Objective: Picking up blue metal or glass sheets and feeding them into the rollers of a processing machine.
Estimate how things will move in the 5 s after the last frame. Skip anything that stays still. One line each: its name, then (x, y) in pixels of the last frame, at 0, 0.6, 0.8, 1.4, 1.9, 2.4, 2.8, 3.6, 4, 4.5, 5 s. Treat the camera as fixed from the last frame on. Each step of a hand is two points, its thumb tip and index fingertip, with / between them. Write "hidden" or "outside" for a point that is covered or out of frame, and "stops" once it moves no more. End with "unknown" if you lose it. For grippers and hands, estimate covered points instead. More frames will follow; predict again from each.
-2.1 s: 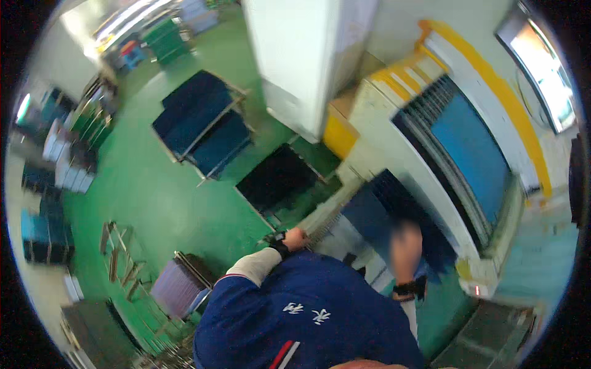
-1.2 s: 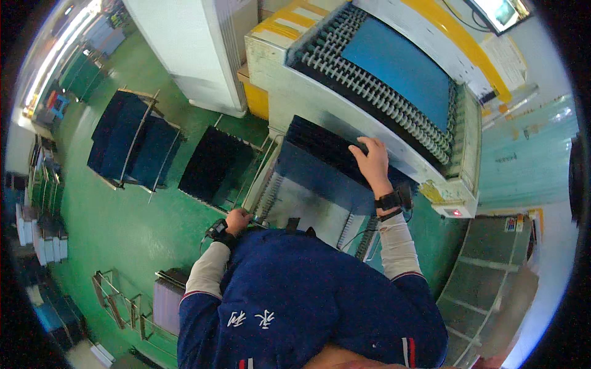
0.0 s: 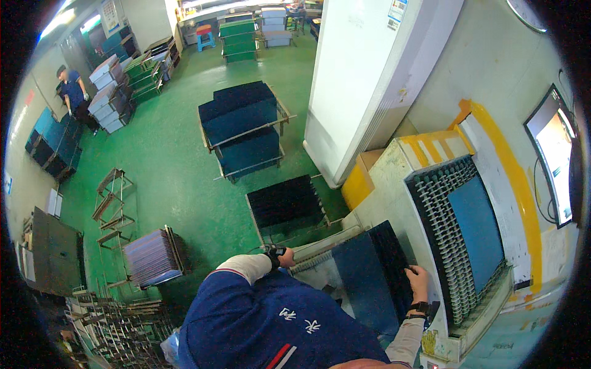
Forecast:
blue rectangular sheet: hidden hidden hidden hidden hidden (401, 265) (406, 260) (496, 278) (438, 271) (442, 270) (446, 262)
left hand: (292, 265)/(286, 262) (291, 260)/(287, 259) (293, 262)/(289, 259) (293, 264)/(284, 259) (290, 263)/(285, 261) (289, 266)/(284, 263) (292, 266)/(286, 263) (288, 262)/(281, 258) (282, 259)/(278, 256) (291, 261)/(282, 260) (287, 260)/(278, 257)
right hand: (407, 271)/(410, 268) (409, 269)/(413, 270) (442, 265)/(440, 268) (406, 272)/(409, 275) (406, 270)/(409, 273) (405, 272)/(410, 268) (411, 272)/(416, 270) (499, 344)/(502, 341) (421, 318)/(421, 316) (423, 300)/(423, 299) (421, 287)/(418, 284)

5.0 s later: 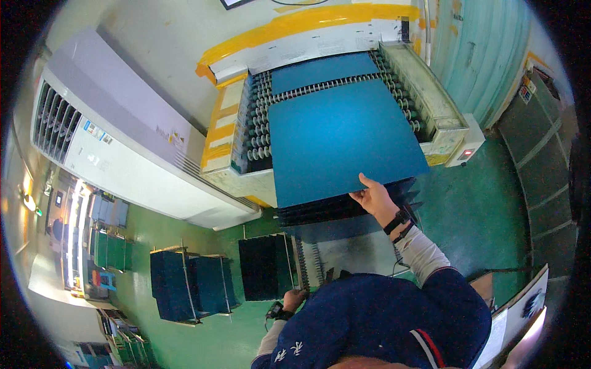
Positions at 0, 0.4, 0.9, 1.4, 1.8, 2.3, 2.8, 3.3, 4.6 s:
blue rectangular sheet: (344, 138) (344, 134) (341, 129) (343, 127) (342, 125) (330, 118) stops
right hand: (361, 175)/(359, 176) (358, 168)/(356, 169) (356, 164)/(354, 166) (357, 161)/(354, 163) (356, 158)/(354, 161) (353, 183)/(348, 188) (359, 221)/(357, 215) (358, 227)/(354, 222) (354, 223)/(349, 216)

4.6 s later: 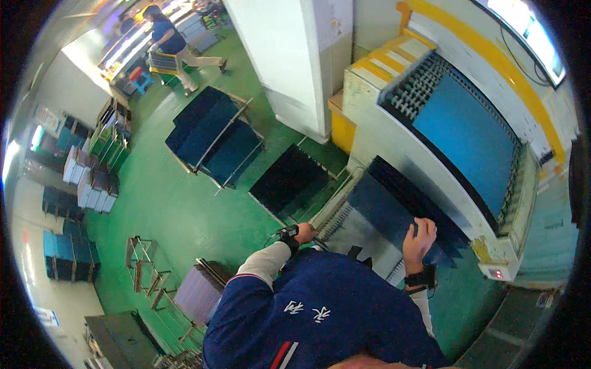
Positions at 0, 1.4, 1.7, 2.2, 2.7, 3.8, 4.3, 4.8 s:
blue rectangular sheet: (390, 214) (399, 224) (405, 225) (413, 229) (437, 225) (512, 189) (494, 184) (449, 191)
left hand: (317, 235)/(310, 234) (375, 185)/(365, 171) (375, 186)/(365, 173) (370, 178)/(361, 172) (371, 144)/(363, 143) (376, 43)/(387, 84) (386, 77)/(388, 106) (356, 156)/(361, 154)
right hand: (413, 227)/(417, 219) (455, 264)/(460, 264) (450, 269)/(450, 265) (450, 269)/(459, 270) (485, 274)/(489, 278) (545, 273)/(544, 267) (525, 262)/(522, 260) (468, 275)/(469, 274)

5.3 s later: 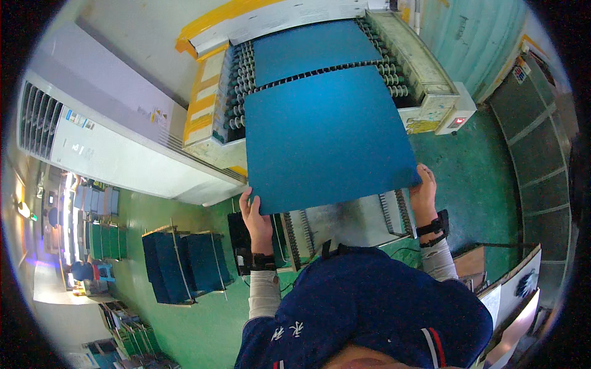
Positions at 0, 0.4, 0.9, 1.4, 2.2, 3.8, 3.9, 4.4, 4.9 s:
blue rectangular sheet: (327, 137) (328, 132) (328, 133) (320, 127) (322, 116) (319, 107) (318, 104) (320, 102) (297, 100)
left hand: (258, 198)/(251, 189) (263, 189)/(255, 180) (255, 201)/(254, 194) (286, 243)/(280, 243) (295, 250)/(283, 246) stops
right hand: (418, 168)/(418, 164) (375, 173)/(367, 176) (369, 170)/(362, 176) (369, 166)/(361, 171) (368, 157)/(362, 162) (362, 143)/(358, 147) (361, 139)/(357, 144) (361, 135)/(358, 140) (341, 168)/(342, 165)

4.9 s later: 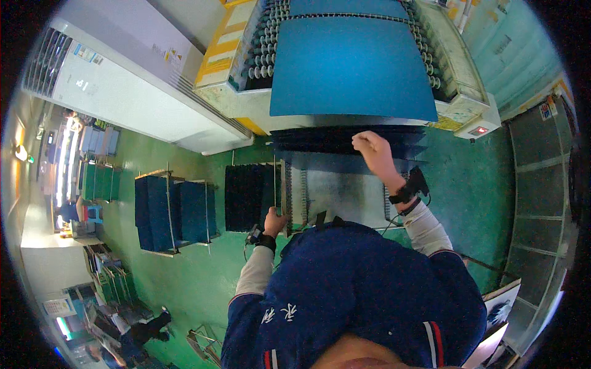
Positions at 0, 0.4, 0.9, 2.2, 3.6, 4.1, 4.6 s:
right hand: (357, 141)/(357, 138) (347, 163)/(351, 157) (344, 160)/(350, 155) stops

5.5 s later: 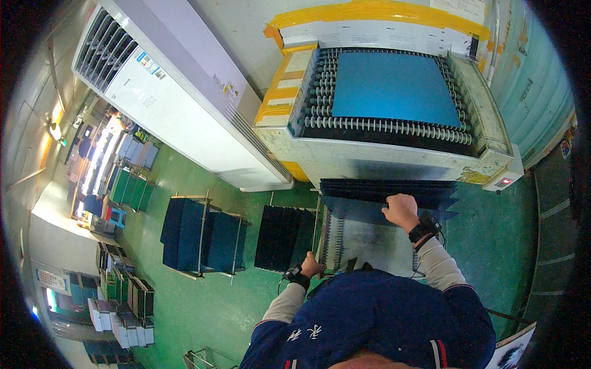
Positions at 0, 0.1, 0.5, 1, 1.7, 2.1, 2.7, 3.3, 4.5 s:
left hand: (325, 267)/(311, 255) (325, 267)/(311, 256) (325, 267)/(311, 256) (325, 267)/(312, 256) (325, 267)/(312, 256) (325, 266)/(311, 255) (325, 267)/(311, 255) (325, 266)/(312, 256) (323, 251)/(321, 246)
right hand: (384, 210)/(392, 207) (385, 210)/(392, 207) (385, 210)/(392, 207) (385, 210)/(392, 207) (385, 210)/(392, 207) (384, 210)/(392, 207) (384, 209)/(392, 206) (385, 209)/(392, 206) (397, 207)/(402, 196)

